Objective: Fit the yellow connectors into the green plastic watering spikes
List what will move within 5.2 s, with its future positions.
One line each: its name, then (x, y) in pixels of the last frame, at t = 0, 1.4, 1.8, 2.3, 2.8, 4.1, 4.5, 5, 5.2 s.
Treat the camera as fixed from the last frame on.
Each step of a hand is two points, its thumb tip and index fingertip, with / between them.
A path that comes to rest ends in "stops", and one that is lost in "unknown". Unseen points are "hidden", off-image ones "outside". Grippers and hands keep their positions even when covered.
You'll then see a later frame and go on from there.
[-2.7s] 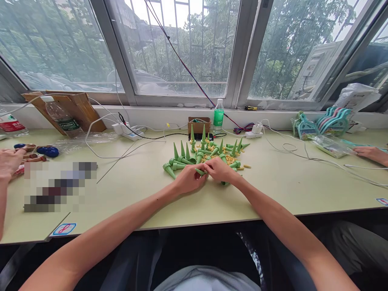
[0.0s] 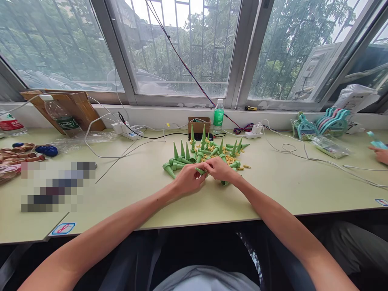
left hand: (205, 175)/(208, 174) (204, 176)/(208, 176) (204, 176)/(208, 176) (206, 175)/(208, 175) (207, 167)/(201, 173) (208, 168)/(205, 170) (207, 172)/(204, 174) stops

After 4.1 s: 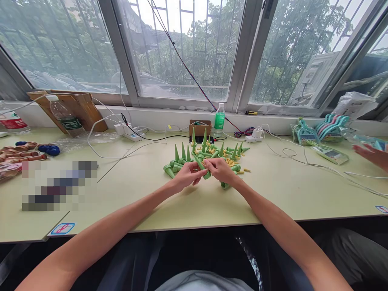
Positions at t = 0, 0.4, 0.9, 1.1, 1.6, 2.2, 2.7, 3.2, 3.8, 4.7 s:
left hand: (209, 171)/(206, 172) (208, 174)/(205, 177) (206, 174)/(203, 176) (207, 174)/(204, 176) (207, 174)/(204, 177) (207, 178)/(204, 180) stops

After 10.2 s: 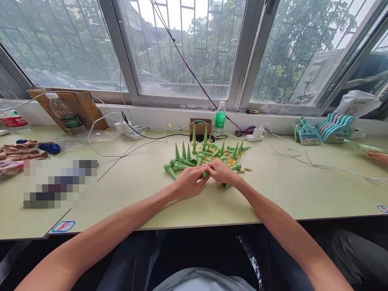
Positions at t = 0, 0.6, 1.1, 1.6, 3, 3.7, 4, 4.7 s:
green plastic watering spike: (204, 174) (203, 170) (205, 162) (208, 167) (203, 165) (204, 157) (203, 158) (203, 162)
left hand: (206, 178)/(209, 178) (206, 173)/(209, 170) (203, 164)/(200, 160) (206, 163)/(202, 162) (205, 164)/(201, 162) (203, 161)/(199, 156) (198, 153)/(199, 170) (202, 157)/(201, 166)
right hand: (204, 166)/(212, 175) (204, 161)/(209, 173) (208, 153)/(213, 165) (207, 154)/(213, 165) (206, 155)/(210, 167) (209, 151)/(213, 163) (208, 153)/(212, 164) (206, 155)/(210, 164)

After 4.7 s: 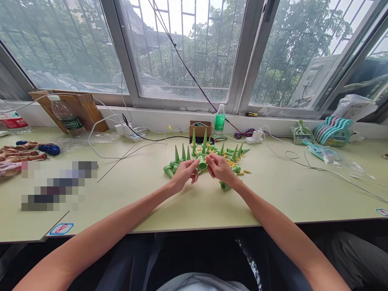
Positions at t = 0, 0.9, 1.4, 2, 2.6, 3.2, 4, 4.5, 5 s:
left hand: (202, 159)/(200, 169) (205, 164)/(201, 171) stops

